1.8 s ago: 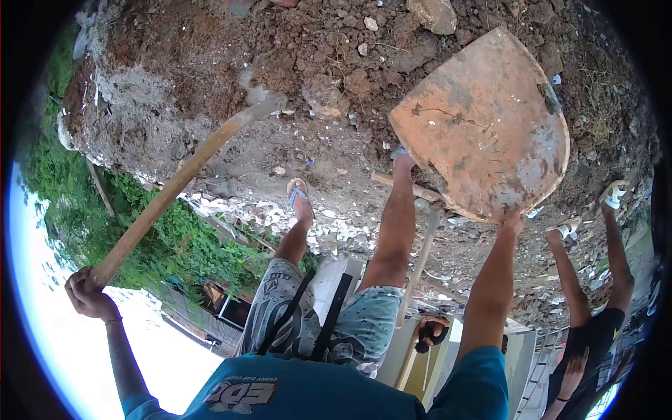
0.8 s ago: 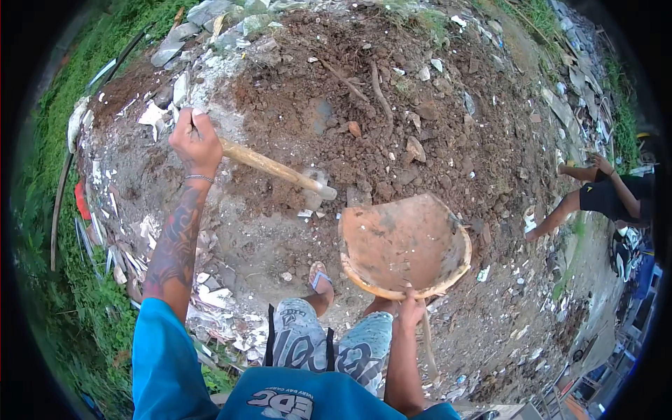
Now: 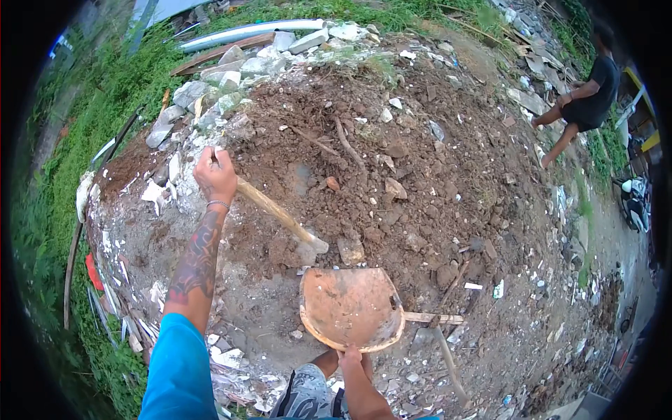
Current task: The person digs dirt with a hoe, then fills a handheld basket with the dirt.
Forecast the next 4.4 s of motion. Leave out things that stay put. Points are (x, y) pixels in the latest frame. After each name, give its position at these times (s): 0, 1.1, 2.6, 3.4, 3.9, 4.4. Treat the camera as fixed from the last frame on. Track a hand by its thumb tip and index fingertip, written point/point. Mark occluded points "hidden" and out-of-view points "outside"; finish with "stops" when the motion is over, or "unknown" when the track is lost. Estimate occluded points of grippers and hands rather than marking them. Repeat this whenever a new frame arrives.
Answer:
wooden-handled hoe: (275, 212) (257, 271) (292, 263) (249, 278) (242, 281) (272, 295)
thick crooked branch: (349, 145) (349, 145) (334, 142) (342, 94) (202, 115) (202, 115)
left hand: (219, 149)/(219, 157) (229, 261)/(229, 265) (235, 323)/(236, 325) (228, 318)/(231, 317) stops
right hand: (347, 343)/(348, 344) (374, 333)/(378, 330) (338, 165)/(349, 164) (345, 138)/(358, 124) (318, 283)/(325, 292) (289, 272)/(293, 284)

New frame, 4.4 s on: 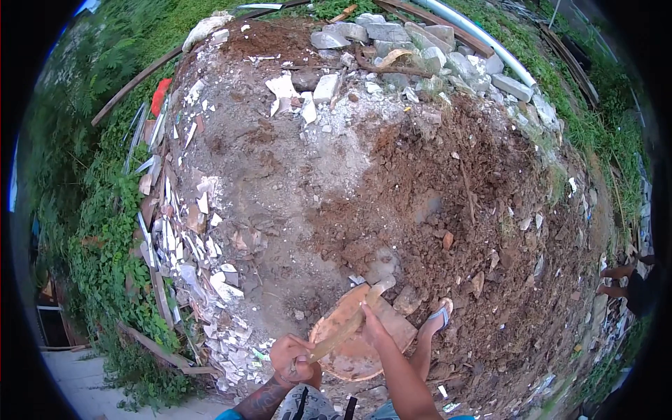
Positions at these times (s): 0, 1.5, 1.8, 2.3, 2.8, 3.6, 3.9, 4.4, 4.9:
wooden-handled hoe: (346, 330) (586, 197) (524, 232) (484, 261) (416, 326) (590, 242) (455, 292) (472, 330) (458, 343)
left hand: (305, 354)/(305, 353) (560, 224)/(556, 222) (496, 273)/(495, 269) (441, 331)/(442, 326) (349, 395)/(345, 391) (506, 284)/(501, 279) (393, 356)/(387, 350) (369, 375)/(366, 370) (361, 399)/(360, 395)
right hand: (365, 302)/(357, 310) (610, 152)/(614, 155) (532, 203)/(533, 209) (484, 246)/(489, 250) (416, 309)/(420, 310) (617, 200)/(617, 196) (467, 266)/(466, 268) (480, 313)/(476, 316) (454, 331)/(456, 330)

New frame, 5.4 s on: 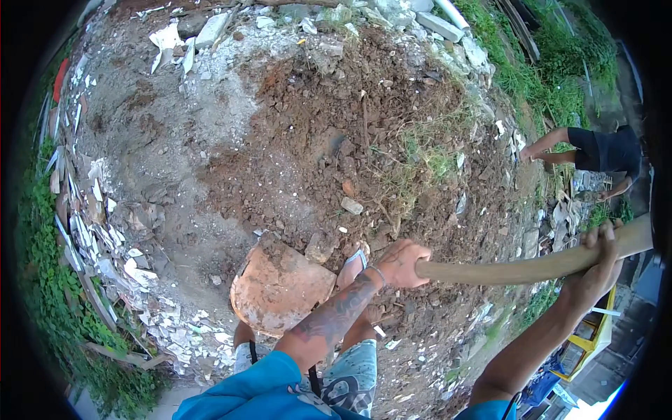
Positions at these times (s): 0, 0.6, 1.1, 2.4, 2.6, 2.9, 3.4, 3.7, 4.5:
wooden-handled hoe: (551, 267) (401, 188) (360, 261) (377, 199) (369, 227) (330, 267) (283, 337) (393, 284) (347, 243)
left hand: (426, 279)/(417, 269) (375, 276)/(371, 280) (310, 341)/(306, 338) (341, 271)/(338, 267) (329, 301)/(326, 297) (288, 343)/(286, 338) (219, 383)/(215, 380) (295, 316)/(288, 311) (306, 320)/(302, 316)
right hand: (605, 228)/(607, 223) (396, 175)/(398, 178) (371, 217)/(373, 221) (392, 152)/(403, 157) (381, 180)/(385, 185) (347, 216)/(348, 221) (277, 324)/(281, 323) (397, 259)/(402, 258) (353, 209)/(361, 213)

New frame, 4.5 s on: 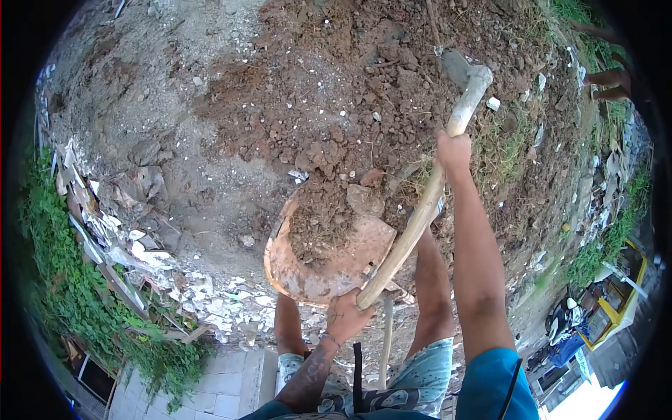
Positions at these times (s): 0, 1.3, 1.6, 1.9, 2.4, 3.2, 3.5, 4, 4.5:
wooden-handled hoe: (436, 184) (528, 318) (354, 308) (376, 313) hidden (379, 112) (481, 217) (290, 30) (295, 114)
left hand: (376, 306)/(369, 298) (346, 315)/(340, 310) (274, 383)/(269, 378) (286, 367)/(278, 363) (323, 96)/(304, 88) (338, 284)/(324, 278) (364, 334)/(354, 329) (337, 234)/(334, 220) (338, 264)/(338, 261)
right hand: (438, 130)/(448, 137) (562, 301)/(564, 295) (343, 314)/(348, 313) (349, 316)/(357, 311) unknown

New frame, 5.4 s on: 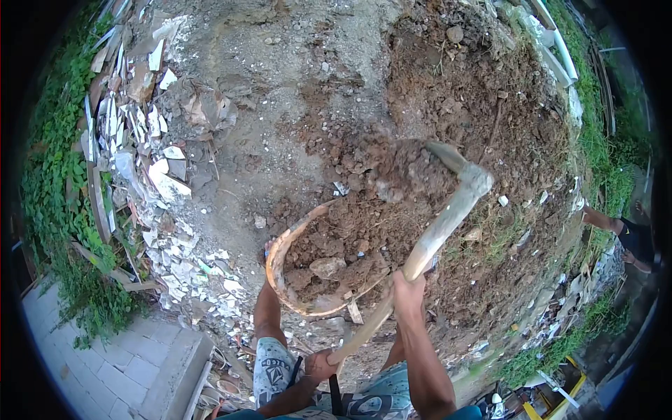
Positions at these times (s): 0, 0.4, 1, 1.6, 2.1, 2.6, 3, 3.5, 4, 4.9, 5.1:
wooden-handled hoe: (410, 271) (404, 344) (601, 242) (414, 180) (423, 253) (566, 206) (397, 217) (391, 232) (308, 361) (311, 386) (304, 341)
left hand: (342, 361)/(336, 358) (312, 379)/(311, 375) (465, 291)/(455, 287) (383, 285)/(378, 286) (355, 344)/(350, 341) (450, 255)/(440, 249) (371, 315)/(369, 312) (351, 327)/(350, 323) (228, 398)/(223, 394) (220, 387)/(215, 381) (222, 369)/(218, 366)
right hand: (395, 270)/(399, 266) (374, 344)/(380, 341) (641, 177)/(637, 171) (409, 145)/(421, 147) (407, 243)/(409, 241) (615, 129)/(611, 132) (404, 170)/(408, 179) (396, 188)/(398, 196) (301, 347)/(303, 348) (302, 371)/(306, 370) (320, 323)/(320, 325)

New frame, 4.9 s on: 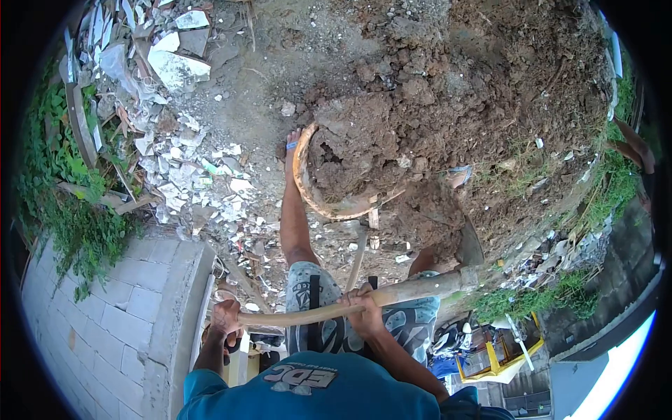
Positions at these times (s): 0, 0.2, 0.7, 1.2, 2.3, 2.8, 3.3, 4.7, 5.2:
wooden-handled hoe: (355, 307) (349, 254) (348, 230) (376, 274) (354, 251) (352, 267) (396, 316) (356, 295) (373, 293)
left hand: (242, 315)/(236, 309) (248, 296)/(244, 293) (244, 278)/(239, 268) (249, 275)/(244, 269) (276, 306)/(273, 295) (268, 318)/(268, 301) (339, 368)/(348, 354) (268, 323)/(273, 306) (155, 241)/(151, 233)
right hand: (356, 292)/(360, 291) (365, 232)/(364, 234) (373, 198)/(371, 201) (403, 258)/(401, 257) (392, 302)/(393, 284) (408, 369)/(412, 361) (345, 345)/(346, 341) (339, 347)/(341, 341) (326, 343)/(328, 337)

